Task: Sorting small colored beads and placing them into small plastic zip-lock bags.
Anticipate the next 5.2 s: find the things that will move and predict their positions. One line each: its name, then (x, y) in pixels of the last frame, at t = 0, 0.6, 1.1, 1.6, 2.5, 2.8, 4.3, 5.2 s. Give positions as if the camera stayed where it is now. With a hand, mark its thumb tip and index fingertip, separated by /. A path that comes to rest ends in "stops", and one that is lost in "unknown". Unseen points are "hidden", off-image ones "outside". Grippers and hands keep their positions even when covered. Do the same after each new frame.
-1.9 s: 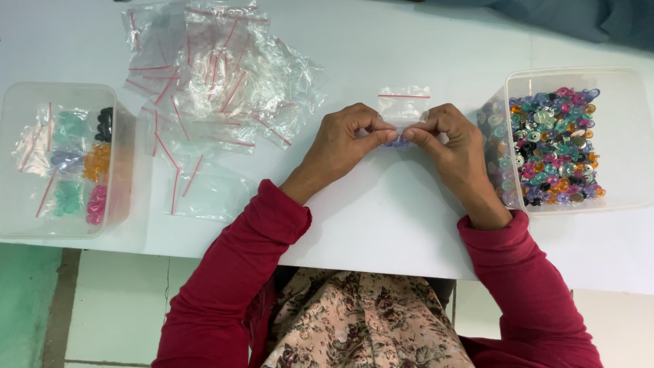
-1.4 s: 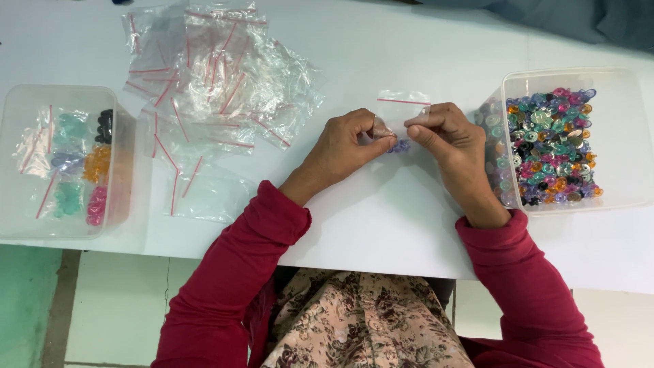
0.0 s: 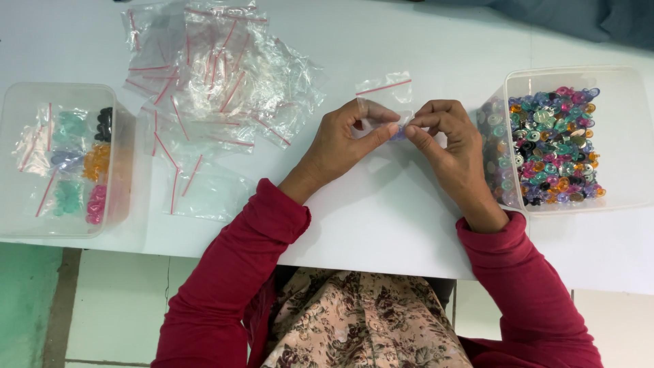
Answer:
small zip-lock bag of purple beads: (389, 109) (392, 123) (401, 126) (400, 124) (402, 131) (405, 128) (405, 130) (408, 134)
left hand: (397, 130)/(392, 123) (398, 132)/(401, 132) (400, 137)/(397, 131) (390, 135)/(383, 136) (401, 139)/(397, 134) (399, 133)/(393, 131) (392, 123)/(390, 123) (396, 129)/(394, 125)
right hand: (408, 128)/(410, 125) (397, 138)/(404, 135) (393, 136)/(397, 131) (393, 137)/(400, 135) (410, 134)/(415, 128) (422, 127)/(425, 122) (430, 119)/(432, 118) (436, 120)/(437, 116)

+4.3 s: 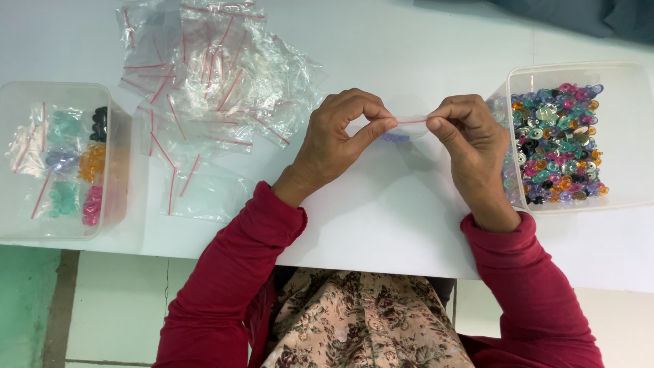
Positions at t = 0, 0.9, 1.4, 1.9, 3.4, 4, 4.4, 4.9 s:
small zip-lock bag of purple beads: (406, 129) (409, 133) (413, 145) (417, 138) (396, 135) (393, 145) stops
left hand: (393, 121)/(391, 122) (397, 127)/(395, 123) (406, 138)/(404, 131) (406, 139)/(402, 138) (401, 136)/(395, 135) (408, 141)/(404, 141) (402, 137)/(398, 137) (404, 139)/(398, 137)
right hand: (432, 117)/(433, 116) (437, 118)/(439, 114) (395, 145)/(403, 138) (387, 148)/(395, 142) (390, 146)/(391, 146) (375, 154)/(378, 151) (370, 152)/(369, 147) (369, 157)/(372, 158)

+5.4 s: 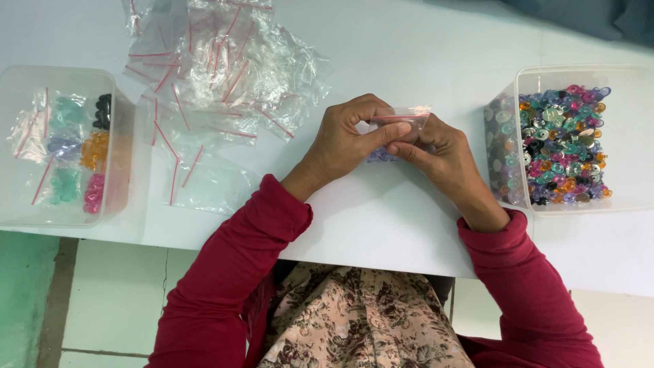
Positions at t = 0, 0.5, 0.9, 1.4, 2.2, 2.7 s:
small zip-lock bag of purple beads: (394, 134) (396, 137) (394, 140) (391, 131) (175, 152) (41, 183)
left hand: (405, 129)/(402, 128) (407, 135)/(404, 133) (408, 136)/(402, 136) (395, 114)/(391, 103) (139, 197)/(144, 201) outside
right hand: (379, 144)/(383, 145) (374, 152)/(377, 150) (375, 155)/(377, 153) (397, 144)/(392, 147) (209, 129)/(185, 96) (12, 167)/outside

